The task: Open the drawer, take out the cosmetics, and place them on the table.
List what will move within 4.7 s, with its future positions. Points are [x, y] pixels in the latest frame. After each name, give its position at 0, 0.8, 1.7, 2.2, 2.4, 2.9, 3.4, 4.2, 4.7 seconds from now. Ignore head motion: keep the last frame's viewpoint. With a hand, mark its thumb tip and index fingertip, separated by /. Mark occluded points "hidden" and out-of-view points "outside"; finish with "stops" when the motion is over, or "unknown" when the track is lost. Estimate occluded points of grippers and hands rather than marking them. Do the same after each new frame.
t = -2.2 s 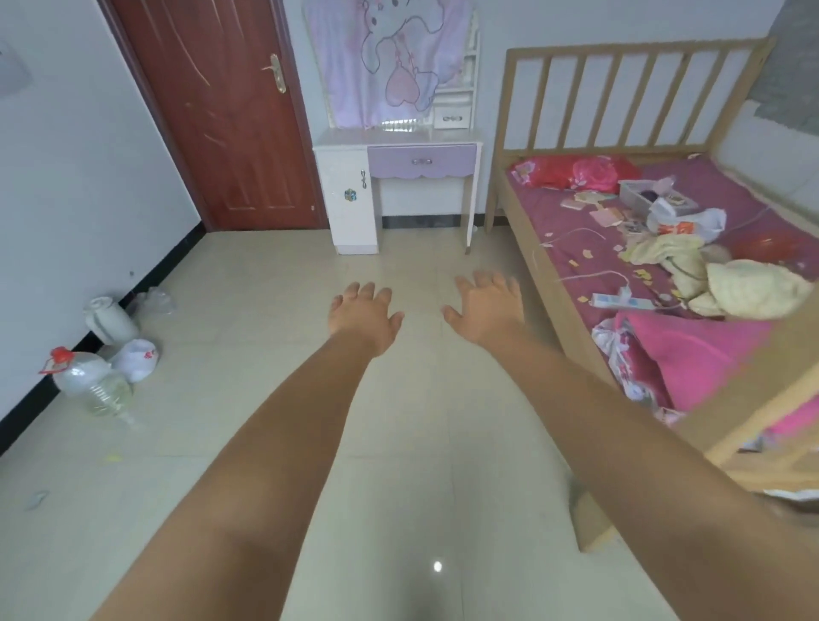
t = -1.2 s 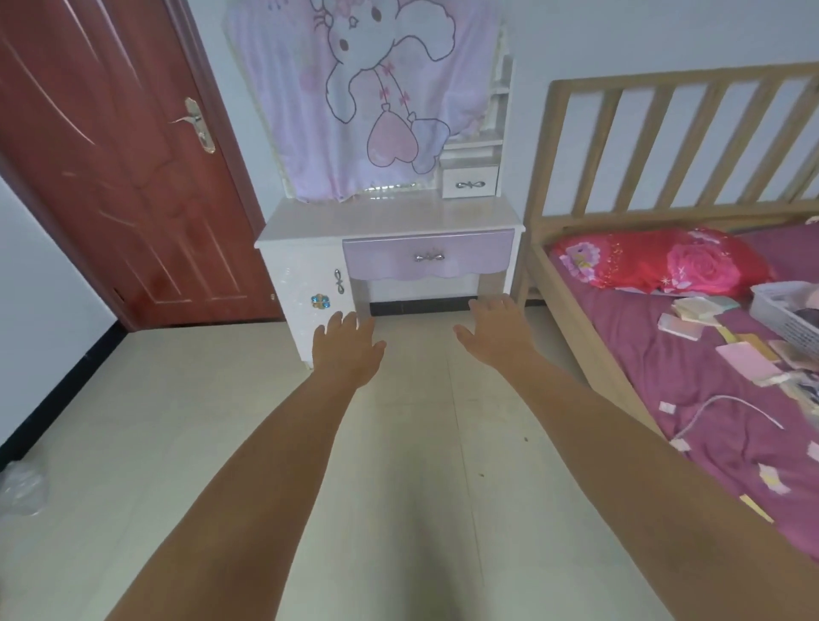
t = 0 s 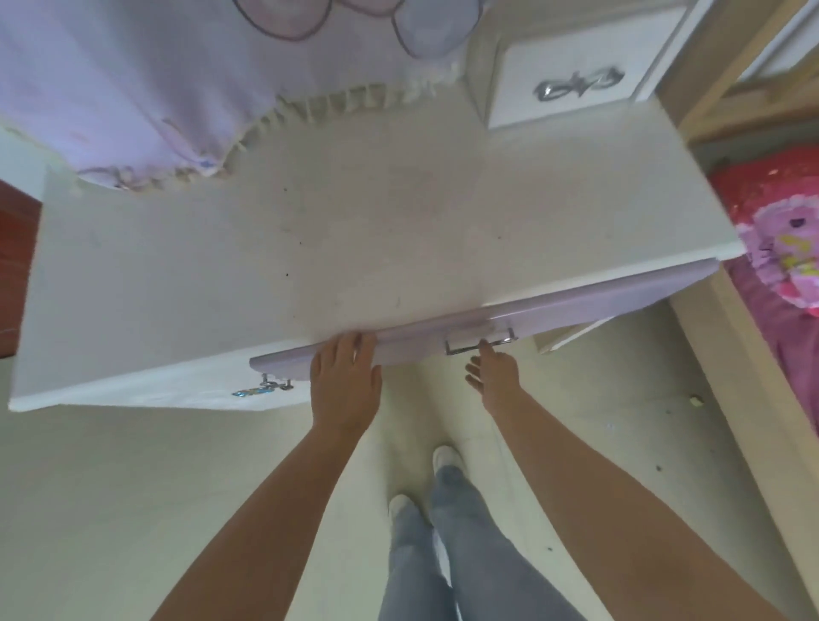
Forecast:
purple-front wooden drawer: [484, 323] [488, 368] [497, 401] stops
dark rectangular makeup case: hidden [307, 402] [307, 402] [324, 391] [333, 389] [61, 376] [55, 341] stops
clear false eyelash box: hidden [394, 412] [394, 412] [403, 397] [403, 398] [194, 343] [155, 321] [162, 320] [162, 320]
left hand: [373, 377]/[366, 343] [371, 476]/[374, 451] [337, 422]/[327, 416] [359, 399]/[331, 392] [365, 401]/[337, 388] [117, 388]/[84, 364] [69, 363]/[86, 329] [331, 421]/[339, 386] [338, 411]/[343, 401]
right hand: [477, 346]/[472, 354] [489, 426]/[489, 423] [418, 418]/[412, 408] [411, 389]/[417, 360] [403, 392]/[406, 366] [193, 322]/[179, 277] [135, 310]/[139, 271] [404, 405]/[398, 384] [390, 393]/[375, 366]

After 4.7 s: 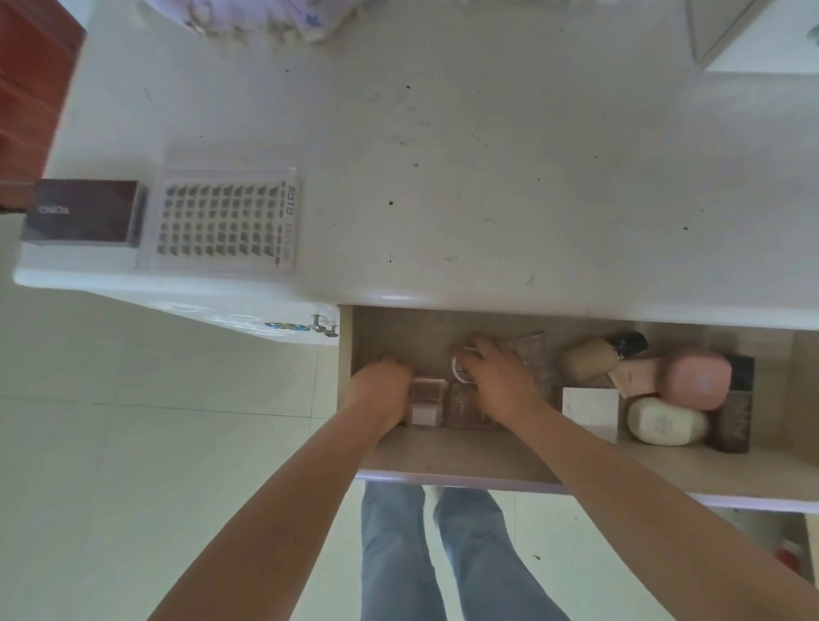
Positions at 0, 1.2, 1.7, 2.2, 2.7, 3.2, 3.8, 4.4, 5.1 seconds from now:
orange-brown makeup palette: [416, 397] [356, 231] [341, 233] stops
small round concealer pot: [467, 366] [435, 232] [430, 237] stops
small square white eyeshadow: [425, 414] [425, 414] [425, 414] [431, 409] [473, 340] [499, 256] [502, 256] [493, 253] [493, 253]
mauve square makeup palette: [466, 407] [466, 407] [466, 407] [469, 405] [541, 365] [597, 256] [583, 255] [597, 251] [597, 251]
small pink blush case: [523, 415] [523, 415] [523, 415] [523, 415] [523, 415] [523, 415] [523, 415] [528, 415] [549, 421]
left hand: [397, 383]/[402, 372] [360, 228]/[353, 179] [372, 288]/[363, 239] [415, 399]/[420, 387] [456, 337]/[463, 302] [480, 235]/[489, 218] [473, 274]/[514, 214] [520, 403]/[504, 402] [537, 419]/[528, 417]
right hand: [461, 379]/[448, 342] [431, 262]/[430, 222] [448, 269]/[458, 244] [478, 396]/[474, 371] [544, 353]/[535, 324] [593, 230]/[581, 221] [577, 282]/[573, 223] [592, 419]/[588, 382] [611, 424]/[605, 413]

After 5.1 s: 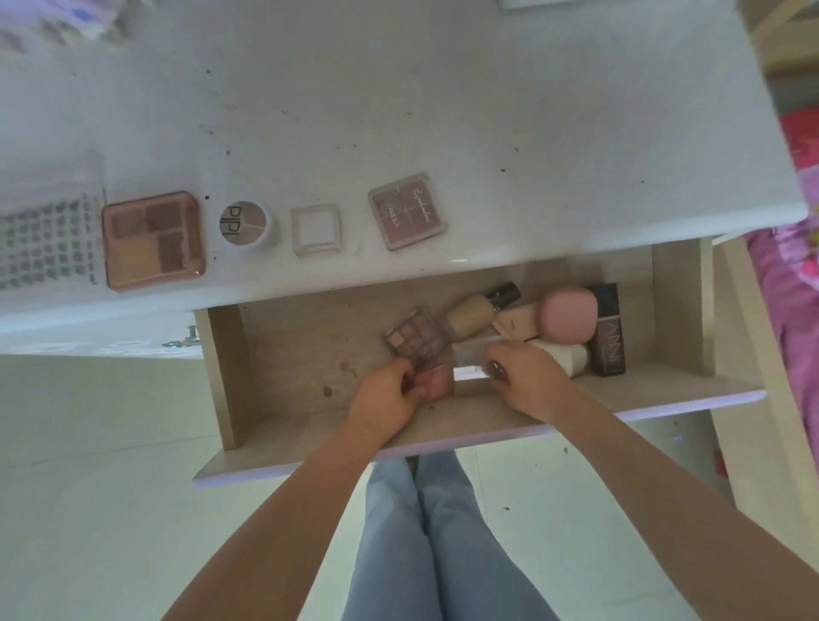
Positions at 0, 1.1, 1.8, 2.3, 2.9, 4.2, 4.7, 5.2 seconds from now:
small pink blush case: [434, 382] [471, 196] stops
silver square compact: [476, 362] [546, 184] [553, 182] stops
nine-shade eyeshadow palette: [417, 337] [417, 337] [417, 337] [419, 341] [586, 221] [623, 174] stops
beige foundation bottle with black cap: [476, 312] [476, 312] [476, 312] [467, 319] [698, 216] [706, 160] stops
clear pale makeup palette: hidden [479, 366] [479, 366] [479, 366] [479, 366] [479, 366] [484, 366] [579, 246]
rounded pink compact: [567, 314] [567, 314] [567, 314] [567, 314] [567, 314] [567, 314] [561, 323] [702, 263]
left hand: [421, 382]/[413, 382] [463, 155]/[465, 157] [442, 334]/[434, 312] [420, 358]/[397, 317] [600, 273]/[576, 172] [490, 369]/[472, 334] [471, 352]/[463, 341] [553, 228]/[550, 204]
right hand: [490, 371]/[485, 363] [568, 139]/[560, 139] [521, 320]/[517, 314] [481, 321]/[455, 288] [711, 228]/[701, 171] [626, 316]/[618, 306] [566, 346]/[539, 297] [668, 325]/[679, 225]

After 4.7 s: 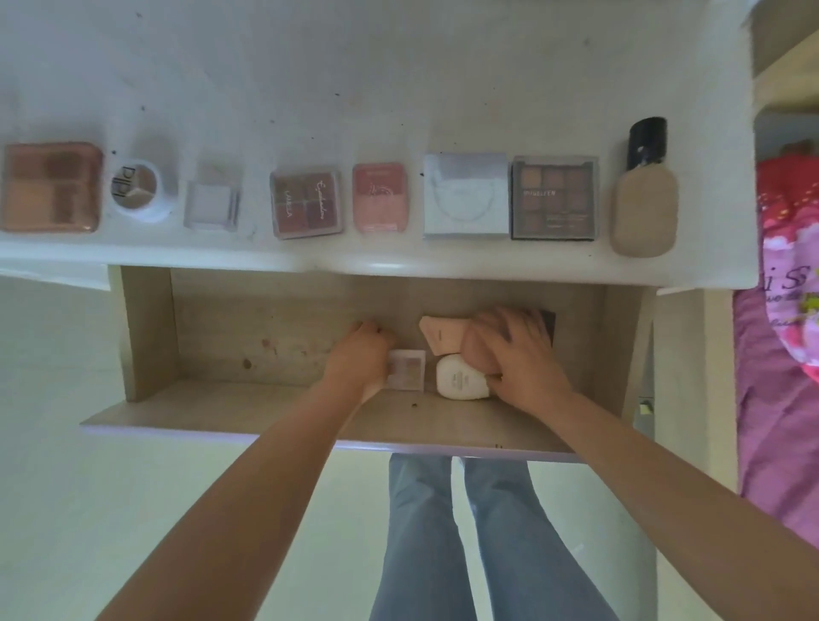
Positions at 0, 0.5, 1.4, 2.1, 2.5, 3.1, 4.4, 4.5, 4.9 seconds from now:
clear pale makeup palette: [403, 370] [453, 275] [595, 75] [596, 51] stops
rounded pink compact: [488, 343] [593, 319] [708, 72] [686, 46] [693, 41] stops
white oval cosmetic bottle: [465, 378] [465, 378] [465, 378] [465, 378] [465, 378] [476, 377] [402, 75] [401, 75] [396, 66]
dark rectangular foundation bottle: [548, 327] [548, 327] [548, 327] [548, 327] [548, 327] [540, 358] [500, 69] [499, 66] [503, 58]
left hand: [389, 354]/[389, 341] [424, 251]/[434, 223] [594, 52]/[572, 13] [592, 97]/[586, 7] [517, 332]/[514, 331] [459, 374]/[461, 337] [397, 61]/[375, 65] [394, 60]/[366, 66] [358, 272]/[367, 261]
right hand: [488, 367]/[472, 312] [545, 377]/[581, 271] [697, 122]/[694, 40] [673, 105]/[675, 27] [622, 324]/[607, 327] [523, 352]/[542, 340] [485, 35]/outside [480, 25]/outside [433, 315]/[436, 299]

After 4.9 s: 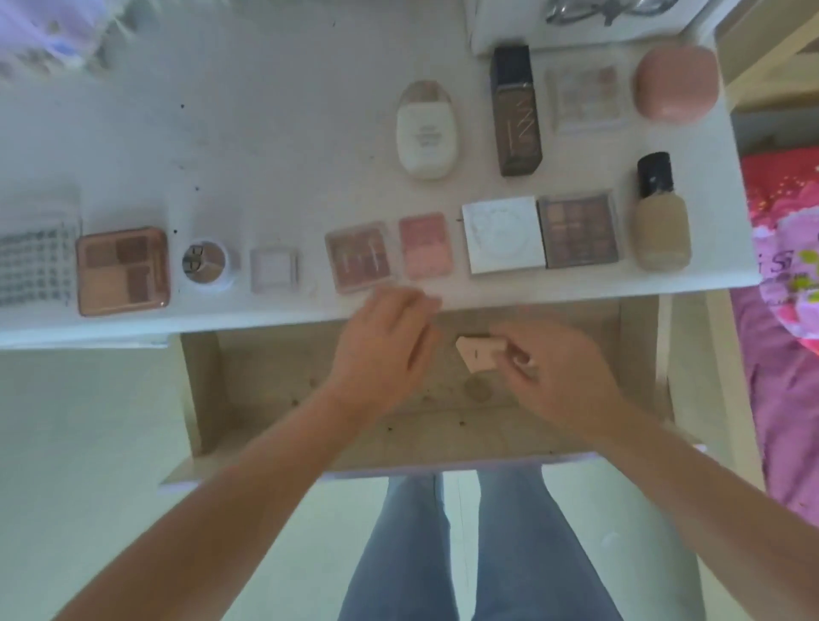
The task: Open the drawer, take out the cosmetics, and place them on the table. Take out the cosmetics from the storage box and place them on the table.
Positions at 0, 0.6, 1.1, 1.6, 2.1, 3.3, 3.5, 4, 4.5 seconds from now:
purple-front wooden drawer: [429, 403] [429, 403] [429, 403] [429, 403] [429, 403] [417, 334] [415, 335] [385, 365] [385, 365]
peach cosmetic tube: [486, 352] [474, 365] [343, 168] [347, 139] [357, 158] [357, 158] [357, 158] [357, 158] hidden
left hand: [423, 317]/[424, 304] [396, 481]/[382, 466] [287, 326]/[282, 306] [292, 309]/[273, 269] [379, 473]/[342, 422] [330, 385]/[314, 289] [329, 383]/[312, 298] [149, 365]/[85, 312] outside
right hand: [493, 346]/[491, 331] [482, 381]/[483, 346] [327, 204]/[361, 153] [327, 141]/[367, 109] [452, 469]/[478, 411] [510, 355]/[526, 261] [500, 352]/[509, 263] [200, 334]/[153, 263] outside

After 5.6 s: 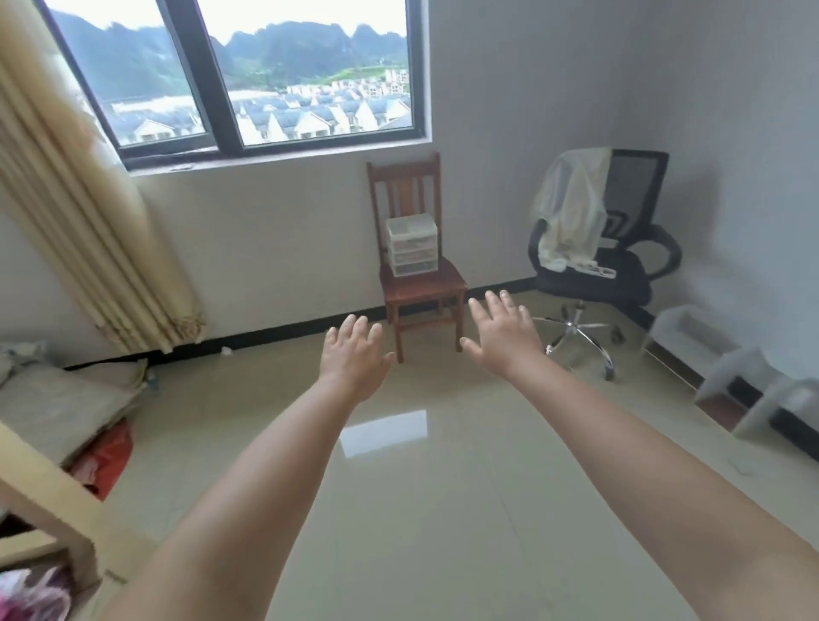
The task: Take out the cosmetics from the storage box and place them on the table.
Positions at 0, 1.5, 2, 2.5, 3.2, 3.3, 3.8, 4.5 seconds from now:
left hand: [390, 349]/[374, 318] [382, 204]/[376, 203] [389, 233]/[387, 229] [389, 237]/[387, 232] [393, 245]/[383, 241] [394, 254]/[385, 257] [392, 258]/[392, 254] [392, 256]/[392, 252]
right hand: [460, 335]/[472, 294] [415, 207]/[420, 205] [417, 244]/[419, 251] [418, 250]/[415, 245] [416, 255]/[414, 257] [415, 253]/[416, 257] [428, 258]/[412, 247] [426, 258]/[420, 256]

